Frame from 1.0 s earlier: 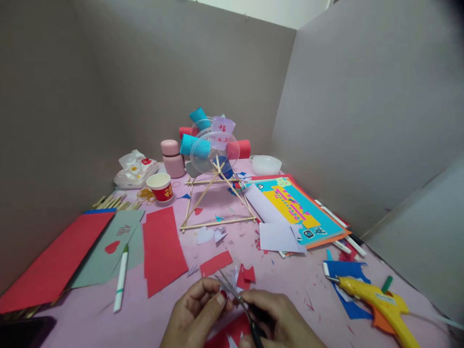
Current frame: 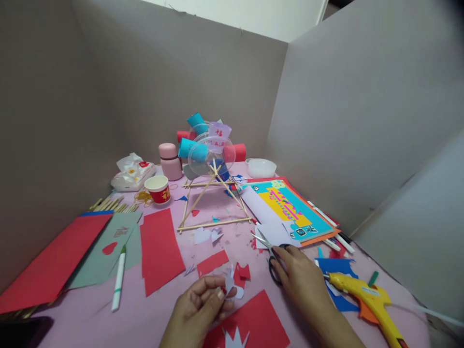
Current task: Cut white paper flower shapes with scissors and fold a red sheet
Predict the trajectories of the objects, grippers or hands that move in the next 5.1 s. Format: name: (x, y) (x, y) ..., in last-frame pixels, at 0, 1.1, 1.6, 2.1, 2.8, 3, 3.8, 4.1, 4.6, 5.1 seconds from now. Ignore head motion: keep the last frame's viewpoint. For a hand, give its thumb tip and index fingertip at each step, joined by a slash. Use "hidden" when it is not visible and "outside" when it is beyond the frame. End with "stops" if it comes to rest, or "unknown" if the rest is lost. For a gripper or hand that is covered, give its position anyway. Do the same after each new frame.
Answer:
white paper butterfly cutout: (223, 296) (232, 292) (232, 294) (235, 297) (237, 299) (238, 299) (239, 302) (245, 285) (259, 295) (256, 308)
left hand: (227, 287)/(223, 287) (236, 293)/(230, 277) (233, 292)/(231, 277) (233, 301)/(231, 281) (233, 289)/(231, 306) (232, 290)/(230, 308) (235, 294)/(231, 302) (226, 284)/(227, 285) (222, 341)/(232, 337) (228, 290)/(227, 304)
right hand: (277, 259)/(271, 250) (249, 304)/(236, 302) (242, 303)/(232, 307) (238, 296)/(236, 318) (238, 289)/(237, 307) (239, 289)/(240, 302) (236, 294)/(240, 303) (246, 278)/(250, 288) (258, 285)/(262, 294) (256, 301)/(259, 302)

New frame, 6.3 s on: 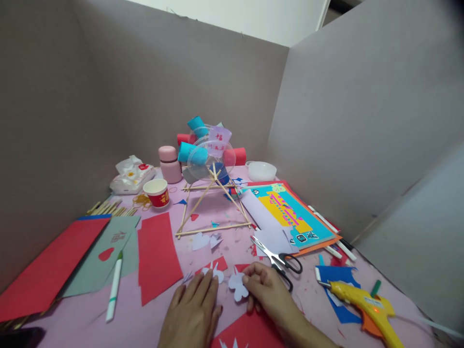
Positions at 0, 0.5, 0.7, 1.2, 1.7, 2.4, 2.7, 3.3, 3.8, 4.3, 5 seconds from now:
white paper butterfly cutout: (213, 276) (212, 280) (211, 282) (211, 282) (211, 282) (211, 282) (211, 282) (211, 282) (213, 277) (219, 287) (228, 304)
white paper butterfly cutout: (239, 285) (238, 289) (233, 315) (228, 303) (230, 311) (230, 298) (230, 298) (234, 303) (237, 299) (240, 292) (238, 298)
right hand: (239, 275)/(243, 282) (239, 277)/(242, 286) (233, 298)/(234, 305) (232, 299)/(235, 311) (231, 303)/(236, 305) (231, 307)/(238, 316) (235, 307)/(238, 317) (237, 302)/(245, 308) (241, 294)/(245, 298) (234, 300)/(243, 308) (237, 289)/(245, 310)

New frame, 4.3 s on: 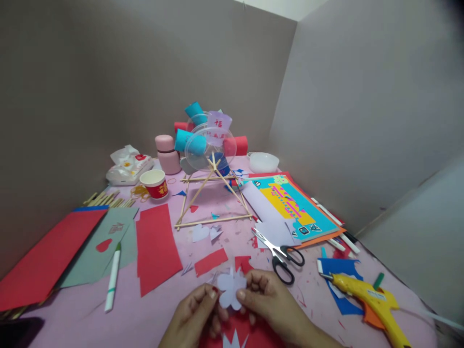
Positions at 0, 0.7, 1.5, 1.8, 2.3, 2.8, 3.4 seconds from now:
white paper butterfly cutout: (218, 280) (228, 297) (206, 278) (205, 280) stops
right hand: (233, 294)/(242, 300) (237, 282)/(244, 302) (250, 274)/(249, 281) (245, 293)/(244, 281) (249, 284)/(245, 282) (246, 297)/(242, 279) (246, 296)/(242, 281)

